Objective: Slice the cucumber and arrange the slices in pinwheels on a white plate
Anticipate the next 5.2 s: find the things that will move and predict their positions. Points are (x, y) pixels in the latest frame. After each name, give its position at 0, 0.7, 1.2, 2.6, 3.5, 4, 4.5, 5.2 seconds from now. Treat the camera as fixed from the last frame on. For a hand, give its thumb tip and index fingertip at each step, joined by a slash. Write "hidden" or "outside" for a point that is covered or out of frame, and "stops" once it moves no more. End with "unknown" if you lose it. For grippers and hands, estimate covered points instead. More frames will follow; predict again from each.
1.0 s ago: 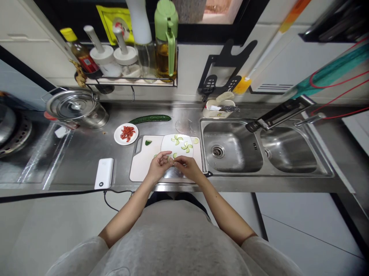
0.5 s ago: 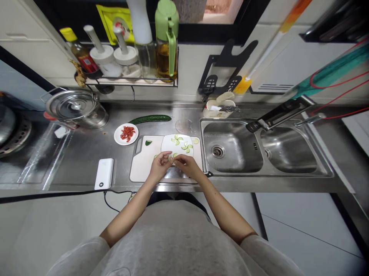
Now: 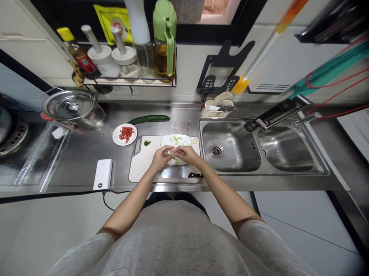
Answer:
thin cucumber slice: (171, 152) (175, 155) (176, 158) (178, 157) (179, 158) (178, 159) stops
left hand: (176, 154)/(174, 149) (173, 159)/(175, 155) (173, 159)/(175, 158) (174, 157)/(176, 156) (175, 157)/(178, 158) (175, 157)/(178, 157) (168, 159)/(175, 155) (157, 159)/(155, 156)
right hand: (175, 154)/(174, 154) (178, 156)/(176, 157) (178, 155)/(176, 157) (182, 154)/(180, 154) (182, 157)/(182, 158) (179, 161)/(179, 162) (186, 156)/(185, 156) (190, 156)/(188, 156)

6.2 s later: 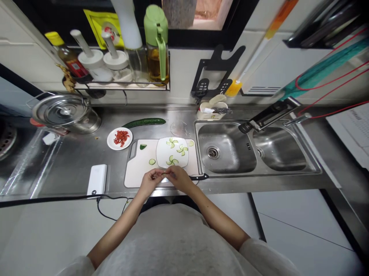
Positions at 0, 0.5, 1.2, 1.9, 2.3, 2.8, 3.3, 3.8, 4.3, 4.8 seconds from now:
thin cucumber slice: (164, 173) (166, 168) (162, 161) (161, 150) stops
left hand: (166, 175)/(164, 173) (165, 165)/(166, 170) (164, 161)/(160, 156) (162, 150)/(160, 146) stops
right hand: (166, 175)/(166, 175) (170, 169)/(167, 170) (166, 166)/(165, 167) (163, 153)/(162, 154) (162, 149)/(163, 151) (163, 149)/(163, 151) (163, 150)/(164, 152) (163, 149)/(164, 152) (164, 149)/(163, 147) (164, 149)/(162, 147)

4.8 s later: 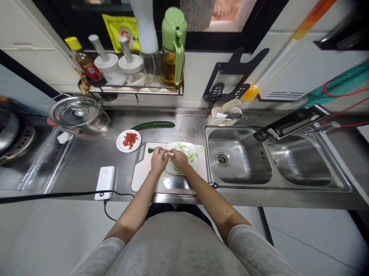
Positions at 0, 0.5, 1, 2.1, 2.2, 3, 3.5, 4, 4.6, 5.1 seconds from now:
thin cucumber slice: hidden hidden (160, 166) (170, 181) (172, 180) (173, 189) (171, 189) (173, 179) (169, 157) (169, 156)
left hand: (168, 154)/(168, 151) (169, 154)/(169, 152) (150, 161)/(151, 158) (169, 181)/(168, 178) (172, 182)/(170, 179) (173, 190)/(175, 184) (174, 192)/(173, 186) (173, 182)/(171, 177) (168, 158)/(166, 156) (165, 157)/(166, 155)
right hand: (172, 154)/(170, 152) (172, 155)/(172, 157) (179, 151)/(177, 150) (173, 185)/(172, 180) (173, 183)/(171, 183) (175, 191)/(171, 190) (173, 195)/(174, 195) (175, 182)/(178, 180) (172, 155)/(172, 156) (172, 153)/(171, 154)

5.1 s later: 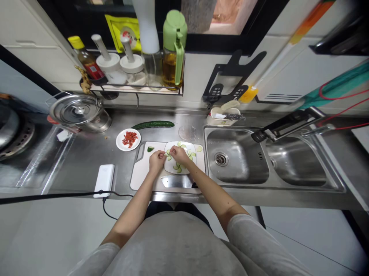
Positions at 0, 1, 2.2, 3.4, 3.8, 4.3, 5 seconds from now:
left hand: (165, 156)/(165, 154) (167, 155)/(166, 151) (166, 154)/(166, 151) (163, 152)/(163, 150) (158, 163)/(157, 159) (158, 174)/(157, 171) (116, 152)/(115, 150)
right hand: (171, 152)/(170, 153) (172, 152)/(172, 153) (170, 160)/(170, 162) (170, 162)/(170, 164) (167, 187)/(165, 186) (172, 188)/(169, 188) (179, 188)/(177, 188)

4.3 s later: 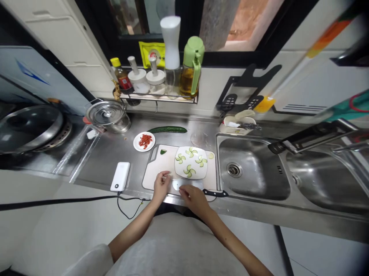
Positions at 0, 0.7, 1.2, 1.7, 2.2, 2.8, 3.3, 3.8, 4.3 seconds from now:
small red goji berry: hidden hidden hidden hidden (139, 145) (174, 161) (185, 175) (195, 152) (191, 152)
left hand: (169, 176)/(168, 172) (133, 152)/(132, 150) (145, 147)/(144, 147) (143, 145)/(142, 145) (140, 145)/(140, 147) (172, 159)/(170, 161) (184, 174)/(183, 176) (178, 171)/(178, 170) (174, 172)/(174, 172)
right hand: (181, 190)/(179, 190) (189, 190)/(186, 191) (193, 188)/(189, 188) (193, 190)/(190, 189) (190, 190)/(188, 188) (186, 175)/(183, 171) (187, 177)/(186, 177) (197, 153)/(197, 155) (193, 152)/(193, 153)

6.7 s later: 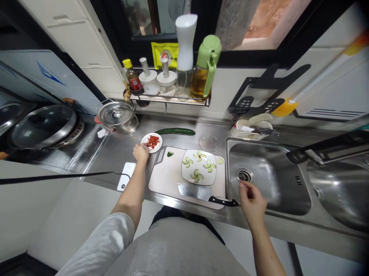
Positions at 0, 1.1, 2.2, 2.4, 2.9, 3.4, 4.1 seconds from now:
small red goji berry: hidden (162, 148) (211, 167) stops
left hand: (147, 147)/(147, 145) (164, 149)/(164, 149) (190, 181)/(191, 183) (187, 181)/(188, 182) stops
right hand: (241, 185)/(241, 183) (221, 181)/(220, 180) (215, 168)/(212, 168) (212, 167)/(211, 167) stops

